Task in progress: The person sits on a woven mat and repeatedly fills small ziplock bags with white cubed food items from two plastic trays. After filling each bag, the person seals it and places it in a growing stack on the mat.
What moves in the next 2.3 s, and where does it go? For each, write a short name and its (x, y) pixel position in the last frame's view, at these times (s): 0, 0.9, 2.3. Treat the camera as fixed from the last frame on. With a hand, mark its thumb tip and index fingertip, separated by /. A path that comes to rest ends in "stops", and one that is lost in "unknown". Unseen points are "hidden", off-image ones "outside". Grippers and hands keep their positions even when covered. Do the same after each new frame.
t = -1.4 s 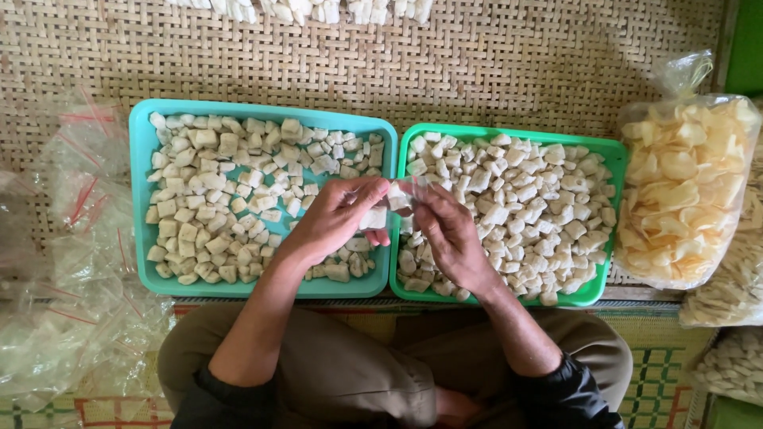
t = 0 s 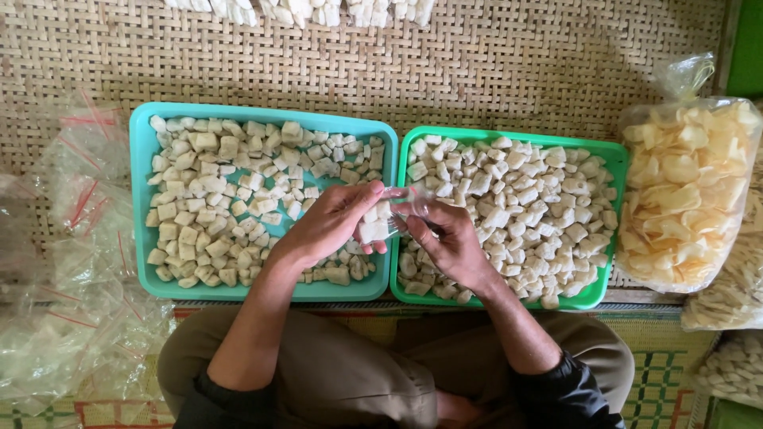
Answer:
small clear ziplock bag with white cubes: (387, 214) (395, 192) (380, 187)
left hand: (383, 185)/(397, 221) (388, 206)/(397, 181) (312, 150)/(387, 151)
right hand: (408, 218)/(395, 202) (416, 222)/(408, 206) (435, 205)/(428, 174)

